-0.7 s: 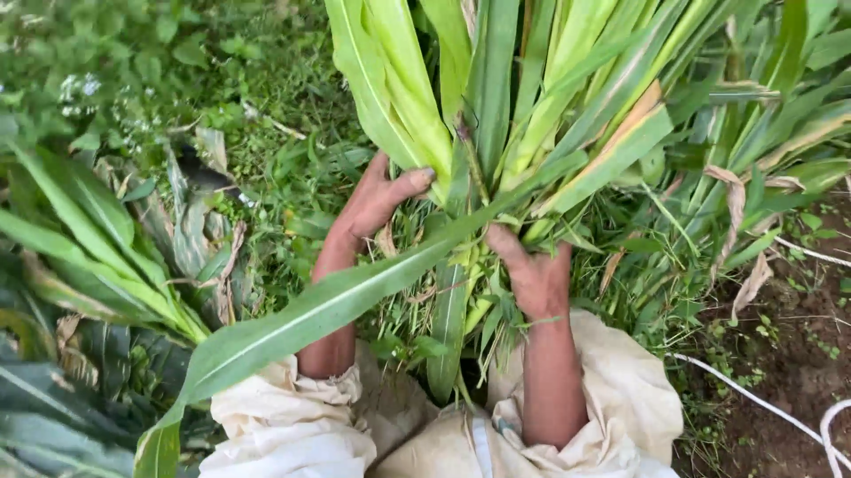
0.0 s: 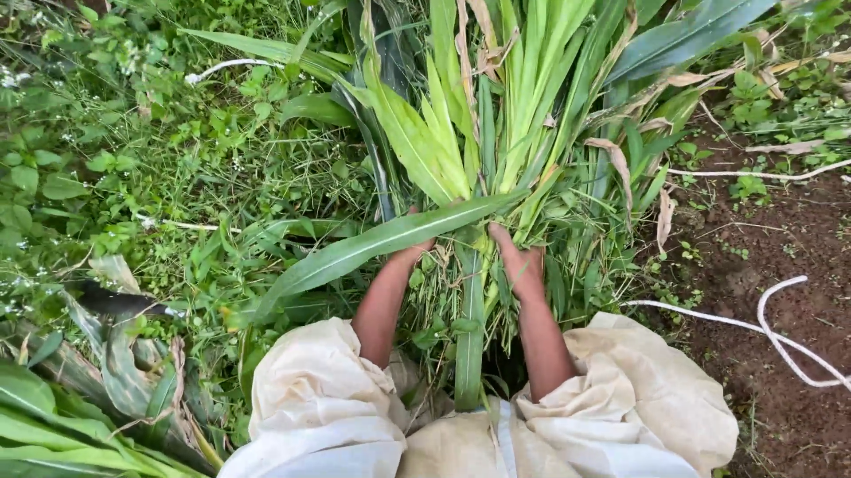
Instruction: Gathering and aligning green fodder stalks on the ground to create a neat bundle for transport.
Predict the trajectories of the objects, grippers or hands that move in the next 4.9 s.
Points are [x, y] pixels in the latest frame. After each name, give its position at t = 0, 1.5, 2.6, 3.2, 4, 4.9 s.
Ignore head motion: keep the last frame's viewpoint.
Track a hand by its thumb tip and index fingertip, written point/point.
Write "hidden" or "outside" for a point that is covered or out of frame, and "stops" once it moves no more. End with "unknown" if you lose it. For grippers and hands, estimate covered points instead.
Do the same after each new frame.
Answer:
bunch of green maize stalks and grass: [489, 179] [486, 177] [482, 180] [495, 185] [500, 183] [514, 182]
left hand: [418, 198]/[429, 206] [421, 206]/[430, 205] [499, 233]/[442, 201] [502, 252]/[438, 203] [500, 258]/[448, 198] [503, 237]/[455, 185]
right hand: [483, 227]/[526, 255] [480, 218]/[527, 246] [475, 232]/[466, 216] [553, 182]/[564, 183] [482, 218]/[561, 203] [511, 219]/[560, 207]

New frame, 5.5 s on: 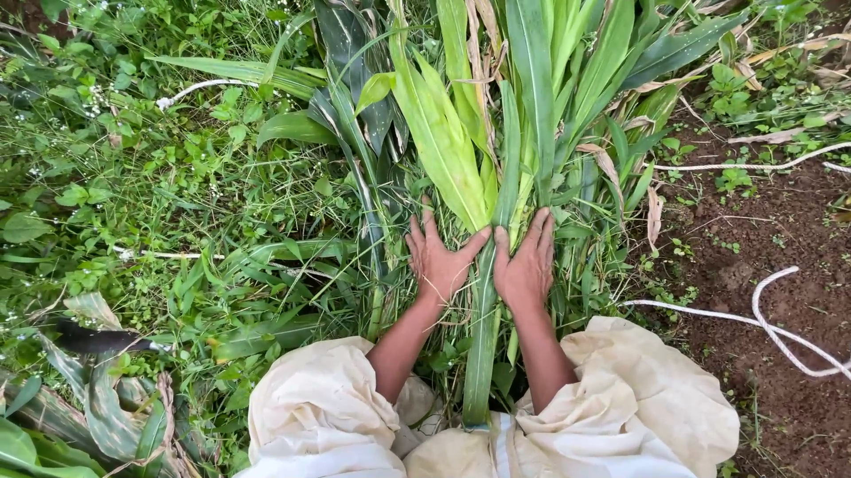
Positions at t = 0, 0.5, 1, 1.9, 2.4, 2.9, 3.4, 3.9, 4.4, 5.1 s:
bunch of green maize stalks and grass: [505, 183] [505, 184] [502, 186] [505, 196] [512, 206] [515, 195] stops
left hand: [494, 231]/[422, 199] [493, 230]/[423, 199] [490, 232]/[421, 199] [491, 240]/[434, 202] [496, 247]/[420, 209] [501, 241]/[432, 196] [495, 225]/[442, 198] [495, 228]/[440, 198] [497, 230]/[438, 198] [492, 228]/[433, 198]
right hand: [503, 228]/[547, 209] [503, 228]/[548, 211] [501, 229]/[548, 211] [505, 244]/[554, 218] [518, 280]/[553, 247] [505, 234]/[558, 215] [502, 231]/[546, 214] [501, 231]/[547, 212] stops

